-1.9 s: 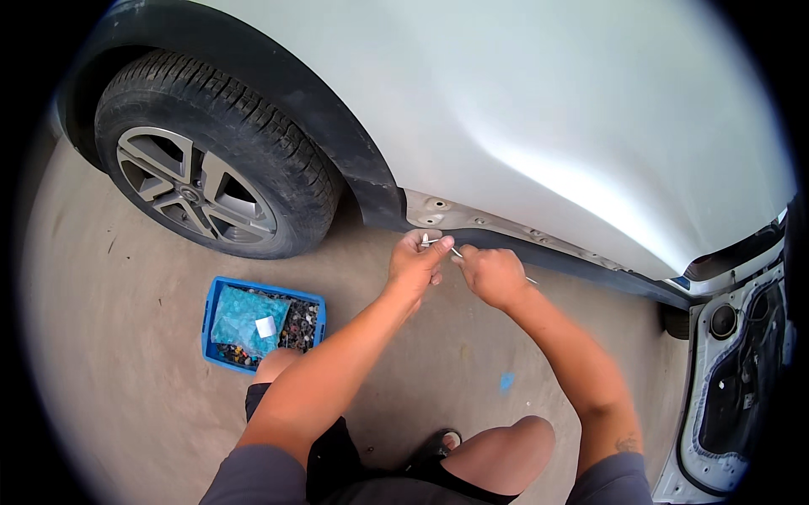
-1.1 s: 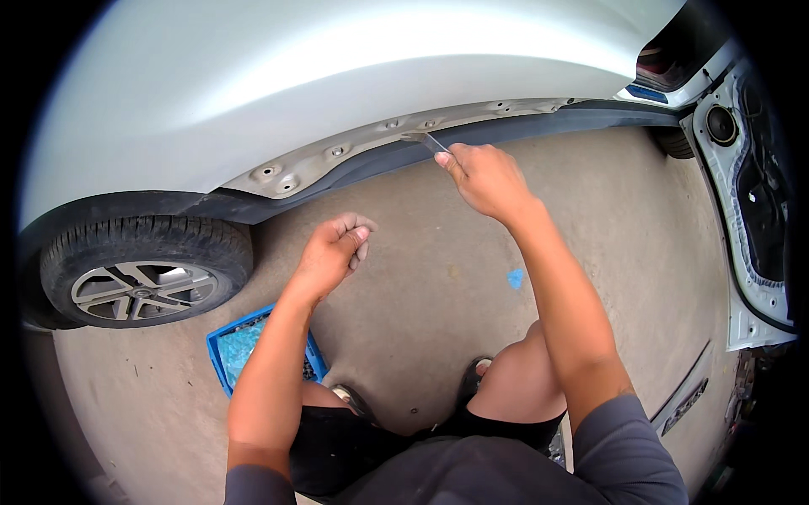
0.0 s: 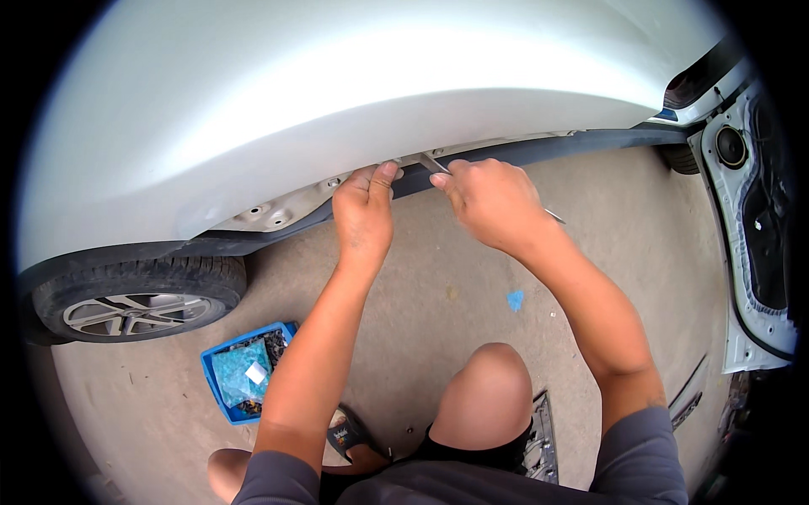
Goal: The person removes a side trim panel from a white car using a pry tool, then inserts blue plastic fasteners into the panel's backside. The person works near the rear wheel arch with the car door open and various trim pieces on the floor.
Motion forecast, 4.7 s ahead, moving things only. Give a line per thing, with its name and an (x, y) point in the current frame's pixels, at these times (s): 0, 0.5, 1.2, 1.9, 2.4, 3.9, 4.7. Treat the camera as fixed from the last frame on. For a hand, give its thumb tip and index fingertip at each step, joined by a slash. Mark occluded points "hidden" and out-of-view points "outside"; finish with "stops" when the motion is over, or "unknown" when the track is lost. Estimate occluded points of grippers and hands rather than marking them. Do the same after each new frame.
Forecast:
flat metal pry tool: (480, 187) (479, 156) (412, 244) (417, 191) (419, 198) (421, 200) (415, 181)
left hand: (388, 161)/(395, 175) (395, 155)/(401, 178) (363, 253)/(346, 262) (331, 185)/(342, 208) (334, 181)/(348, 205) (335, 178)/(355, 194) (337, 179)/(357, 193)
right hand: (439, 178)/(466, 193) (436, 168)/(457, 171) (389, 254)/(420, 251) (382, 190)/(405, 198) (380, 194)/(406, 203) (382, 195)/(410, 203) (380, 188)/(409, 192)

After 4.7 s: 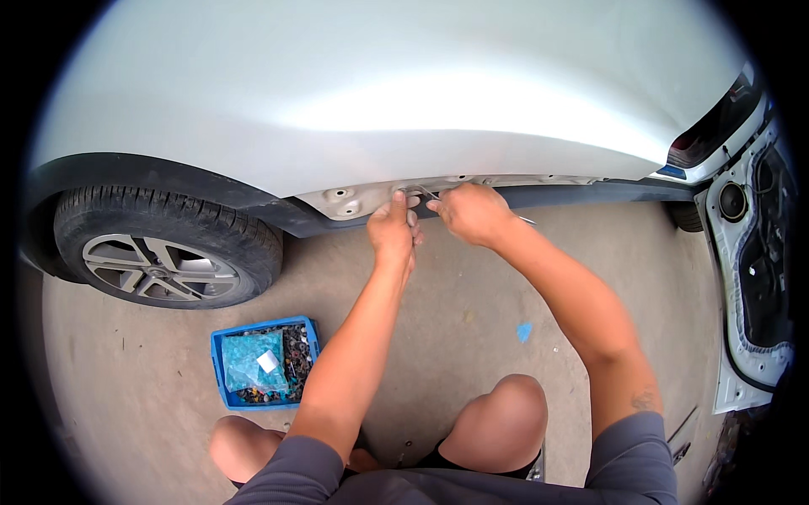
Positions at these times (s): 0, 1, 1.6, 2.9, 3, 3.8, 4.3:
flat metal pry tool: (465, 206) (538, 241) (532, 213) (530, 201) (530, 200) (570, 265) (612, 214)
left hand: (401, 191)/(415, 207) (448, 245)/(433, 249) (471, 180)/(456, 203) (471, 188)/(464, 203) (472, 189)/(464, 201) (546, 256)/(531, 254) (543, 223)/(534, 236)
right hand: (437, 206)/(458, 214) (520, 238)/(530, 247) (511, 201)/(518, 216) (504, 198)/(517, 206) (504, 199)/(516, 207) (560, 261)/(567, 268) (604, 203)/(603, 217)

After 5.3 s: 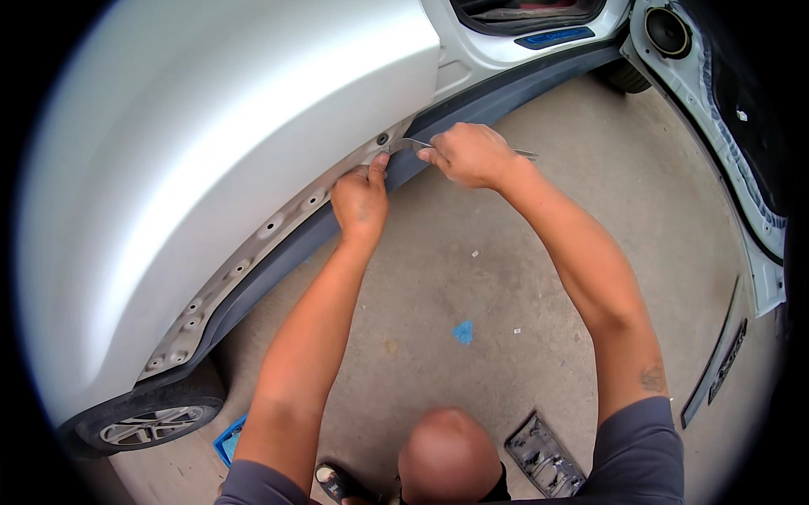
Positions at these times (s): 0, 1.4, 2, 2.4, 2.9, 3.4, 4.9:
flat metal pry tool: (459, 150) (446, 150) (445, 139) (466, 311) (522, 355) (473, 375) (452, 406)
bunch of small plastic trim clips: hidden hidden hidden (420, 321) (379, 358) (349, 382) (347, 384)
left hand: (384, 155)/(378, 180) (386, 158)/(377, 183) (394, 163)/(381, 185) (427, 327)/(420, 319) (377, 397)/(375, 402) (339, 387)/(332, 379) (254, 462)/(251, 464)
right hand: (424, 155)/(450, 161) (414, 158)/(440, 164) (418, 155)/(444, 151) (449, 320)/(468, 317) (512, 355)/(522, 357) (493, 375)/(494, 361) (572, 399)/(574, 401)

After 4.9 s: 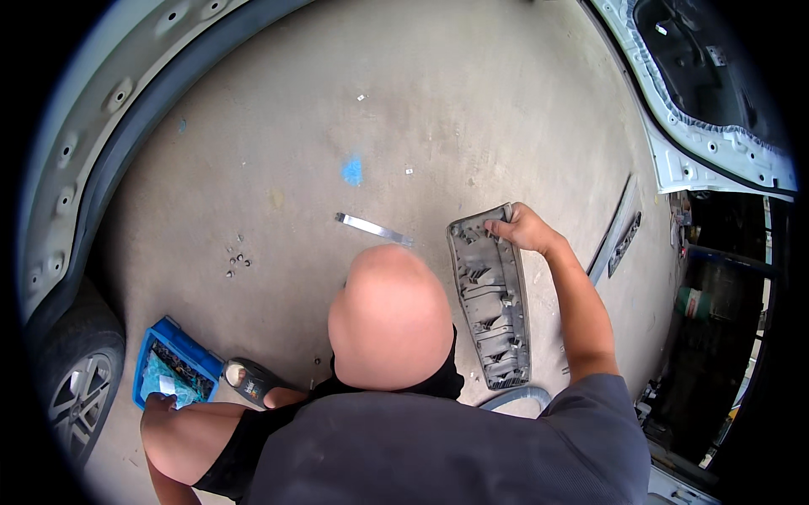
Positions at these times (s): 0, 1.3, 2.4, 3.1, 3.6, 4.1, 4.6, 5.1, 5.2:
dark door trim panel with silver strip: (490, 297) (305, 147) (232, 131) (328, 236) (283, 200) (272, 191) (303, 165) stops
left hand: (174, 399)/(173, 405) (179, 238)/(206, 243) (202, 222)/(215, 248) (252, 263)/(257, 280) (226, 210)/(219, 230) (227, 204)/(215, 209) (338, 265)/(338, 249) (487, 412)/(488, 408) (487, 404)/(487, 406)
right hand: (488, 228)/(490, 232) (556, 9)/outside (292, 37)/(308, 46) (414, 192)/(388, 189) (374, 252)/(376, 259) (404, 380)/(408, 387) (497, 374)/(485, 378) (493, 448)/(499, 436) (490, 456)/(496, 448)

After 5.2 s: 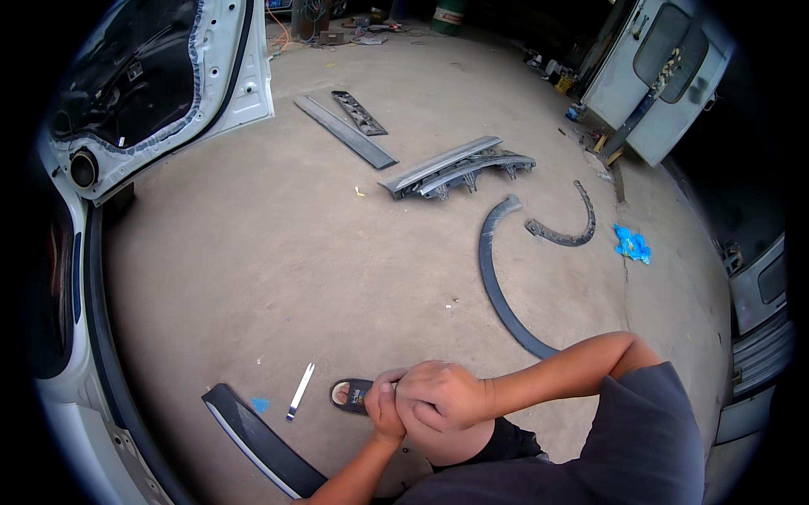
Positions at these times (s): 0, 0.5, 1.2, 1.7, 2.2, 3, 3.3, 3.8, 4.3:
dark door trim panel with silver strip: (359, 112) (359, 112) (359, 112) (359, 112) (359, 112) (359, 112) (355, 112) (363, 119) (370, 76)
left hand: (388, 383)/(404, 370) (368, 400)/(374, 377) (459, 482)/(458, 478) (243, 412)/(239, 425) (332, 159)/(322, 173) (395, 112)/(377, 121) (391, 95)/(384, 101) (383, 80)/(376, 89) (391, 107)/(388, 114)
right hand: (419, 405)/(409, 400) (388, 410)/(381, 412) (478, 407)/(480, 404) (508, 269)/(508, 278) (512, 270)/(509, 266) (384, 140)/(389, 146) (365, 134)/(371, 139) (367, 131)/(370, 133) (392, 68)/(386, 74)

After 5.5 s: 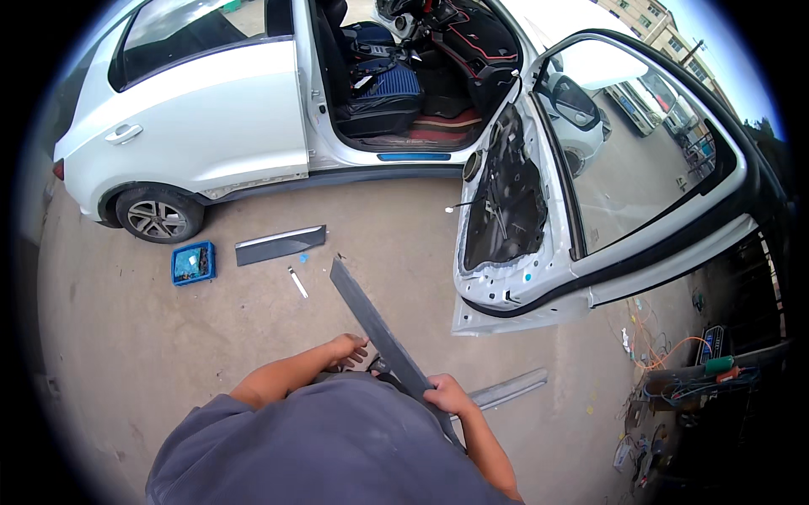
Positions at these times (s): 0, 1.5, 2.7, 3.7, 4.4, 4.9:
dark door trim panel with silver strip: (392, 350) (215, 293) (227, 250) (278, 248) (271, 238) (263, 249)
left hand: (366, 339)/(366, 349) (224, 292)/(210, 285) (197, 254)/(202, 244) (237, 267)/(241, 253) (255, 253)/(250, 251) (280, 243)/(277, 245)
right hand: (426, 397)/(427, 396) (248, 249)/(271, 255) (264, 235)/(270, 236) (283, 256)/(284, 254) (286, 250)/(288, 248) (283, 245)/(277, 243)

